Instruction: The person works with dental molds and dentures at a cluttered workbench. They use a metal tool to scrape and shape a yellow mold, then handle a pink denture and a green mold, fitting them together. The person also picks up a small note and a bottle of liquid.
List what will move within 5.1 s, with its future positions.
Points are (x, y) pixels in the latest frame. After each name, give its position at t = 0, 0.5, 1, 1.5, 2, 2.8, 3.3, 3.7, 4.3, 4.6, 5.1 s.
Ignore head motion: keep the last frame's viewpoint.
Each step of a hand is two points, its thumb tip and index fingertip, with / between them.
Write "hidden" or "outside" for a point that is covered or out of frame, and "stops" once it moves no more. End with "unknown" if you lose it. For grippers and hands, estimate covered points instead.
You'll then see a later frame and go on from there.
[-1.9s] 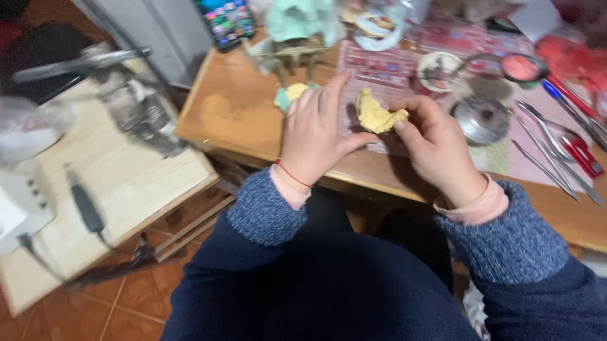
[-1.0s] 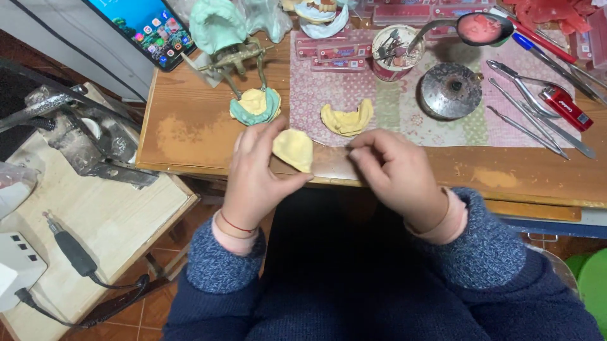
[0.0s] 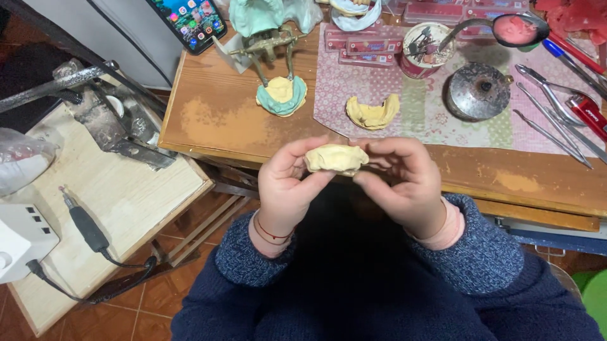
yellow upper dental mold (full palate): (336, 159) (340, 169) (380, 166) (498, 183) outside outside outside outside outside outside outside
metal carving knife: (583, 139) (583, 139) (583, 139) (586, 152) outside outside outside outside outside outside outside
left hand: (331, 169)/(325, 140) (341, 178)/(338, 150) (378, 173)/(378, 141) (497, 198)/(499, 165) outside outside outside outside outside outside outside
right hand: (360, 183)/(375, 151) (372, 185)/(386, 159) outside (599, 170)/(603, 156) outside outside outside outside outside outside outside

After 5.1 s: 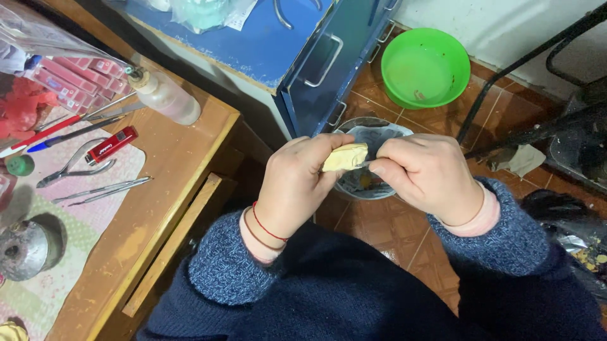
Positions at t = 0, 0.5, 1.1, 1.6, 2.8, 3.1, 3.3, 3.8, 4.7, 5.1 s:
yellow upper dental mold (full palate): (345, 157) (339, 158) (333, 161) (334, 157) (338, 158) (341, 162) (341, 163) (337, 159) (330, 153) (333, 153)
metal carving knife: (366, 165) (363, 163) (356, 166) (359, 161) (362, 166) (363, 168) (363, 169) (361, 163) (375, 146) (359, 149)
left hand: (345, 163)/(350, 138) (351, 169)/(348, 145) (344, 172)/(338, 151) (343, 166)/(342, 146) (346, 168)/(345, 146) (349, 171)/(348, 148) (350, 174)/(350, 151) (345, 169)/(344, 148) (340, 161)/(334, 142) (343, 159)/(334, 142)
right hand: (371, 165)/(384, 163) (368, 164)/(376, 165) (360, 167)/(372, 170) (364, 160)/(372, 164) (368, 164)/(371, 167) (368, 168)/(373, 170) (368, 169)/(374, 171) (369, 162)/(374, 166) (373, 146)/(375, 153) (363, 152)/(366, 157)

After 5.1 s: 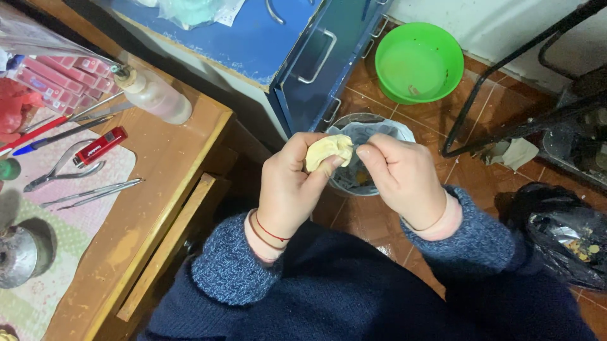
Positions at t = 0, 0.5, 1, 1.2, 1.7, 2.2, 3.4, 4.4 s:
yellow upper dental mold (full palate): (329, 152) (324, 152) (339, 145) (344, 148) (350, 150) (354, 151) (369, 144) (348, 152)
metal carving knife: (356, 147) (358, 142) (387, 142) (395, 128) (404, 129) (412, 143) (411, 151) (368, 153)
left hand: (339, 157)/(330, 140) (323, 152)/(319, 138) (340, 164)/(335, 119) (339, 175)/(335, 116) (342, 178)/(342, 120) (346, 181)/(348, 133) (386, 188)/(371, 117) (369, 159)/(342, 135)
right hand: (359, 149)/(362, 155) (368, 147)/(369, 146) (358, 154)/(352, 127) (372, 144)/(363, 128) (381, 143)/(366, 128) (382, 155)/(369, 127) (410, 148)/(406, 145) (361, 177)/(397, 154)

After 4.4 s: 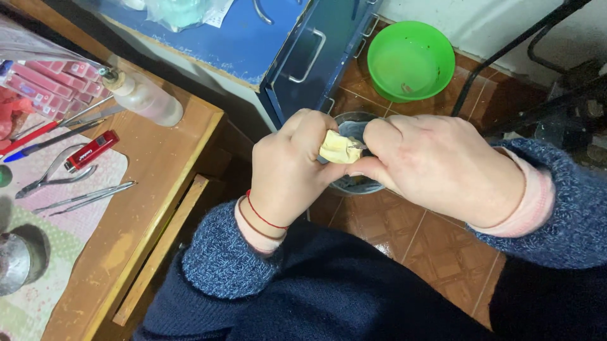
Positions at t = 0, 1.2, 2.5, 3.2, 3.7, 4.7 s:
left hand: (360, 154)/(333, 131) (364, 161)/(331, 132) (369, 161)/(329, 135) (366, 160)/(332, 132) (364, 165)/(329, 136) (361, 168)/(327, 135)
right hand: (353, 173)/(388, 147) (350, 159)/(383, 148) stops

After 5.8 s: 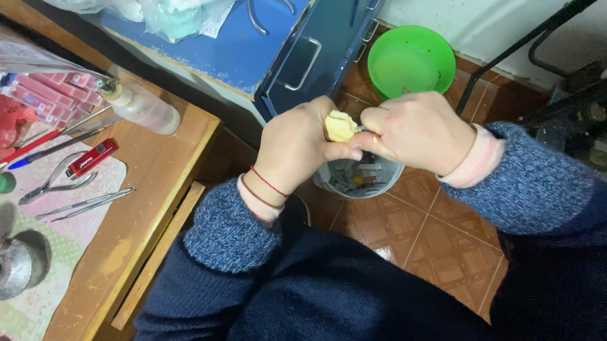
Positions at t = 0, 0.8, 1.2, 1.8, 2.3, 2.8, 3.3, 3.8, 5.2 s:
yellow upper dental mold (full palate): (340, 126) (354, 120) (352, 126) (348, 115) (347, 117) (348, 117) (347, 119) (344, 123) (318, 160)
metal carving knife: (361, 129) (416, 89) (385, 125) (383, 109) (378, 111) (377, 112) (376, 116) (371, 135) (422, 112)
left hand: (362, 156)/(331, 125) (359, 147)/(367, 97) (364, 170)/(366, 99) (371, 160)/(350, 87) (367, 159)/(346, 88) (368, 160)/(347, 90) (369, 163)/(348, 91) (363, 164)/(344, 96) (322, 170)/(330, 143)
right hand: (352, 147)/(383, 134) (404, 118)/(430, 113) (403, 129)/(399, 117) (401, 111)/(398, 104) (394, 121)/(390, 112) (390, 121)/(386, 113) (389, 123)/(387, 116) (392, 131)/(390, 122) (409, 117)/(413, 98)

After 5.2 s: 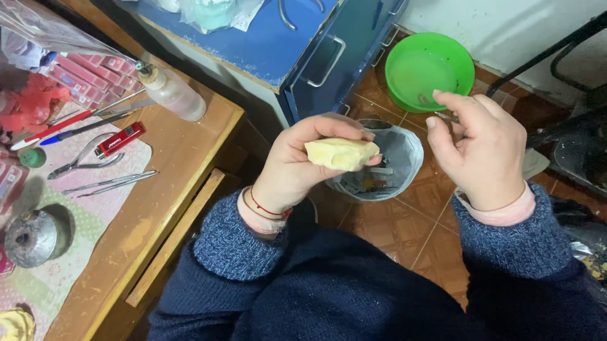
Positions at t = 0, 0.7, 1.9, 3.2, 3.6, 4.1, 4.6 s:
yellow upper dental mold (full palate): (341, 153) (342, 148) (343, 131) (85, 320) outside outside outside
metal carving knife: (446, 117) (385, 131) (376, 128) (205, 184) (136, 180) (132, 181) (171, 158)
left hand: (345, 163)/(355, 138) (346, 152)/(343, 125) (348, 133)/(349, 114) (109, 339)/(68, 295) outside outside outside
right hand: (432, 120)/(438, 102) (408, 126)/(405, 119) (374, 140)/(390, 138) (216, 188)/(201, 179) (146, 181)/(142, 181) (140, 178)/(128, 174) (191, 157)/(181, 153)

